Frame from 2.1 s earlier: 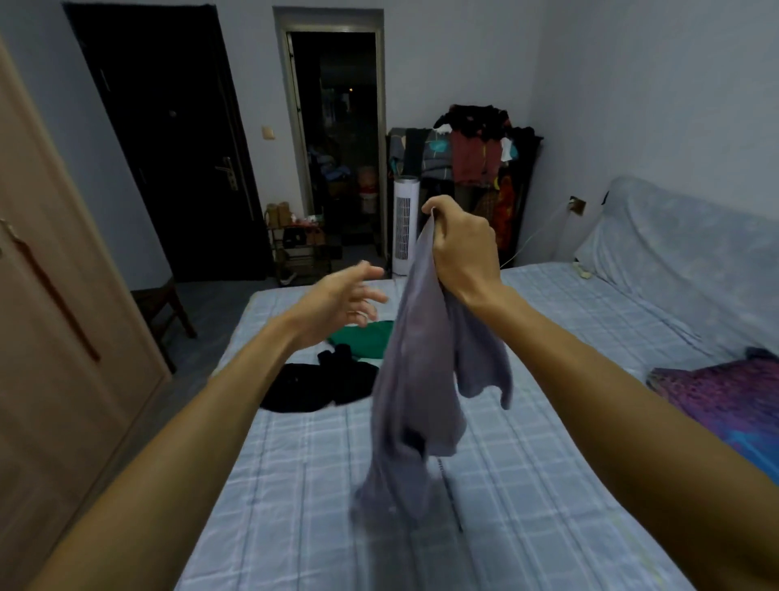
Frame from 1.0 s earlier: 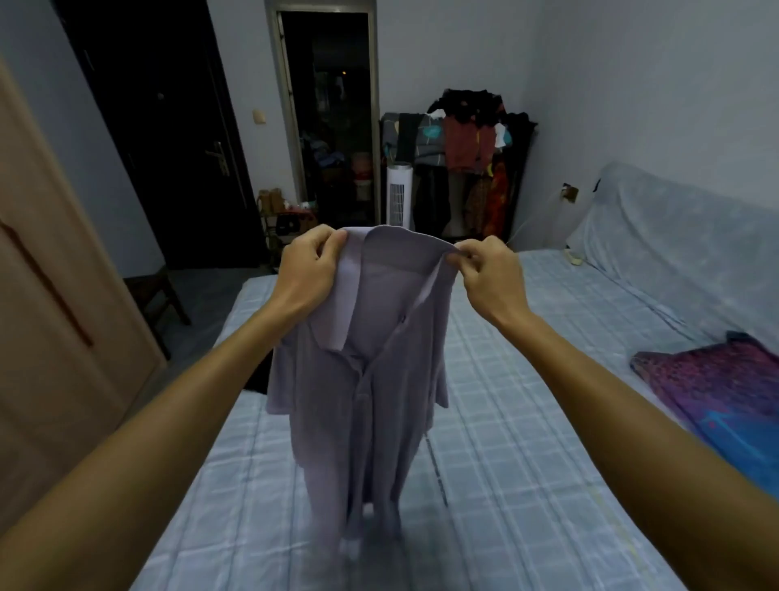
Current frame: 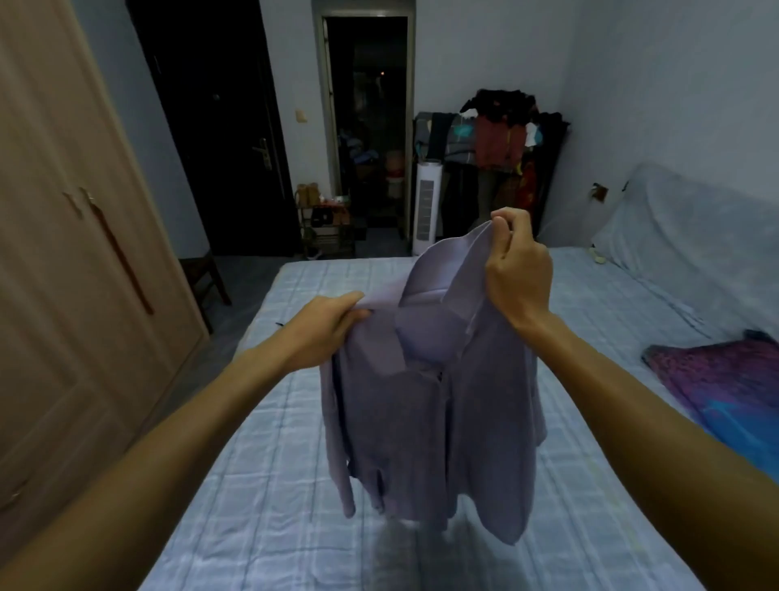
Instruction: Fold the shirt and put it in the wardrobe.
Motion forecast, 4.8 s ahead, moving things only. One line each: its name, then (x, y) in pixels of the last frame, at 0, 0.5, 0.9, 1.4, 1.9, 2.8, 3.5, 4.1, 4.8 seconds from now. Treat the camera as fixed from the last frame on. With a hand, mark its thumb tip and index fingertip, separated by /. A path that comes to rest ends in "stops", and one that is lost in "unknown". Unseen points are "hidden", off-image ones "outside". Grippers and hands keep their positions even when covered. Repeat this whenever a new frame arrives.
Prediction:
lavender polo shirt: (436, 396) (434, 430) (426, 395) (423, 417) (419, 442) (424, 441) (430, 440) (418, 468) (415, 472)
left hand: (364, 306)/(364, 315) (376, 250)/(387, 272) (405, 304)/(387, 320) (395, 364)/(384, 363) (360, 407)/(354, 411) (408, 412)/(406, 409) (425, 424)/(422, 415) (375, 488)/(358, 467) (347, 568)/(343, 578)
right hand: (502, 219)/(497, 215) (540, 197)/(528, 217) (471, 282)/(473, 294) (445, 373)/(452, 367) (446, 412)/(453, 404) (467, 413)/(476, 412) (476, 389)/(479, 393) (461, 487)/(465, 474) (477, 535)/(477, 540)

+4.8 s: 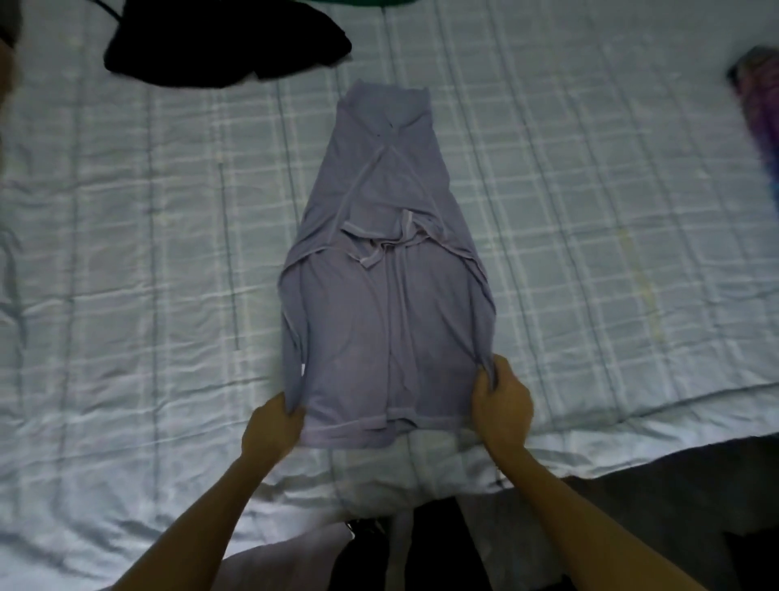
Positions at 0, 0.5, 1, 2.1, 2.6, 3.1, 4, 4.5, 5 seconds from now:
lavender polo shirt: (389, 280) (367, 282) (387, 270) (393, 263) (392, 259) (401, 292) (402, 310) (404, 260) (403, 248)
left hand: (299, 406)/(296, 418) (317, 396)/(330, 378) (372, 446)/(373, 412) (374, 383)/(372, 332) (384, 375)/(390, 359) (397, 341)/(394, 345) (393, 372)/(397, 364) (384, 295)/(385, 252) (408, 302)/(396, 258)
right hand: (487, 366)/(482, 366) (386, 460)/(383, 454) (418, 437)/(417, 412) (429, 363)/(424, 324) (411, 380)/(408, 375) (429, 341)/(430, 329) (421, 374)/(418, 358) (414, 281)/(417, 245) (400, 300)/(412, 252)

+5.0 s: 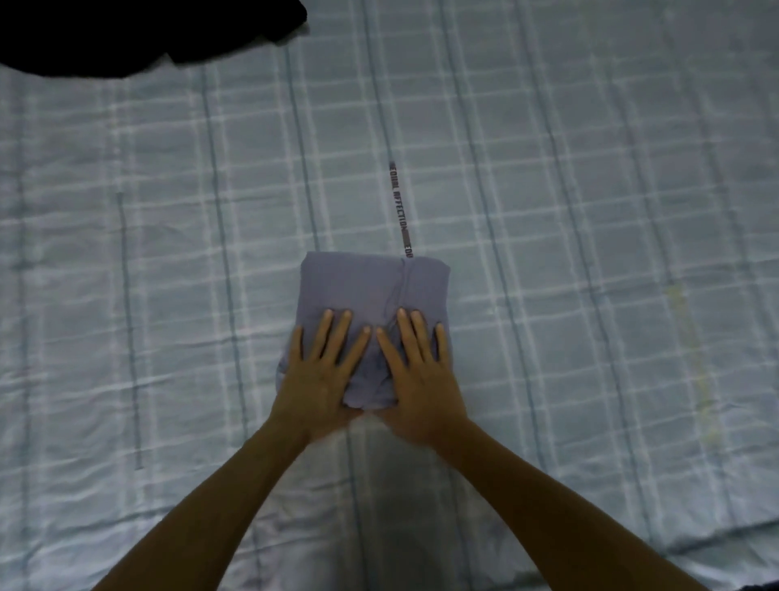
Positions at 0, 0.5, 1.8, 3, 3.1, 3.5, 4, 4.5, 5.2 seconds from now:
lavender polo shirt: (371, 319) (370, 294) hidden hidden hidden hidden hidden hidden hidden
left hand: (375, 398)/(363, 331) (358, 351)/(358, 283) unknown
right hand: (365, 394)/(383, 325) (383, 337)/(383, 282) unknown

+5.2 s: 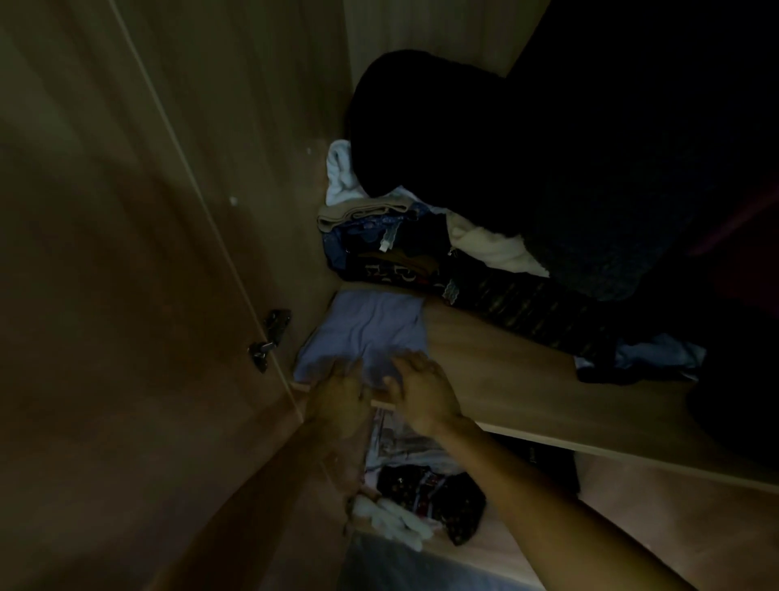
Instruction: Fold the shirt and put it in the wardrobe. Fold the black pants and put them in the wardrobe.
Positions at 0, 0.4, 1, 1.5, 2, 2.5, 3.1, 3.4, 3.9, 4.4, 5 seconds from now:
left hand: (363, 386)/(360, 371) (413, 454)/(406, 426) outside unknown
right hand: (388, 374)/(394, 352) (462, 422)/(459, 395) outside unknown

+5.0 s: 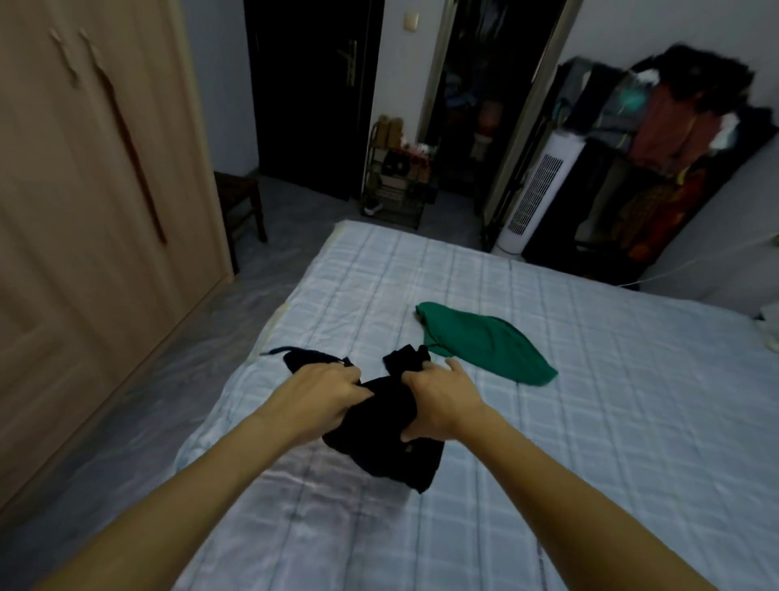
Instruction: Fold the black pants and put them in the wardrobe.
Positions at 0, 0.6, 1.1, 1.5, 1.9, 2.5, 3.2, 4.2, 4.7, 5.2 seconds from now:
black pants: (380, 420) (431, 502) outside outside outside (696, 566) (711, 249) outside outside outside
left hand: (338, 409)/(351, 410) outside outside unknown
right hand: (404, 437)/(410, 392) (589, 474)/(572, 457) unknown

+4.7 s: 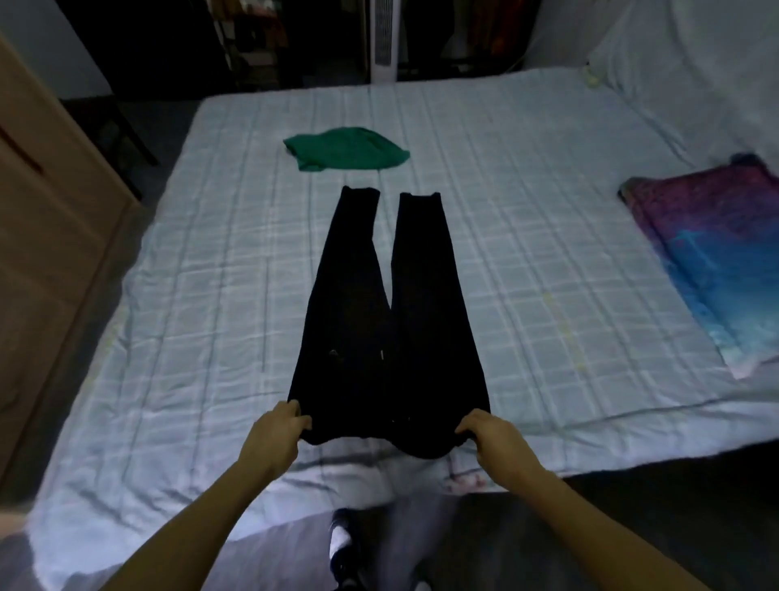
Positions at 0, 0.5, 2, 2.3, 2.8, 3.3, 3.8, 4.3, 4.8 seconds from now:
black pants: (389, 347) (384, 364) (334, 358) (331, 356) (352, 309) (359, 276) (361, 255) (355, 248) (354, 242)
left hand: (275, 460)/(300, 446) (279, 512)/(299, 491) (292, 471)/(289, 467) (294, 439)/(283, 422) (339, 318)/(335, 308) (380, 255)/(366, 242) (382, 223)/(386, 224) (354, 214)/(354, 219) (336, 206)/(341, 195)
right hand: (476, 445)/(455, 435) (451, 480)/(433, 460) (326, 444)/(336, 438) (328, 434)/(335, 433) (376, 313)/(376, 313) (395, 240)/(405, 236) (398, 212)/(405, 207) (368, 216)/(370, 225) (369, 198)/(369, 189)

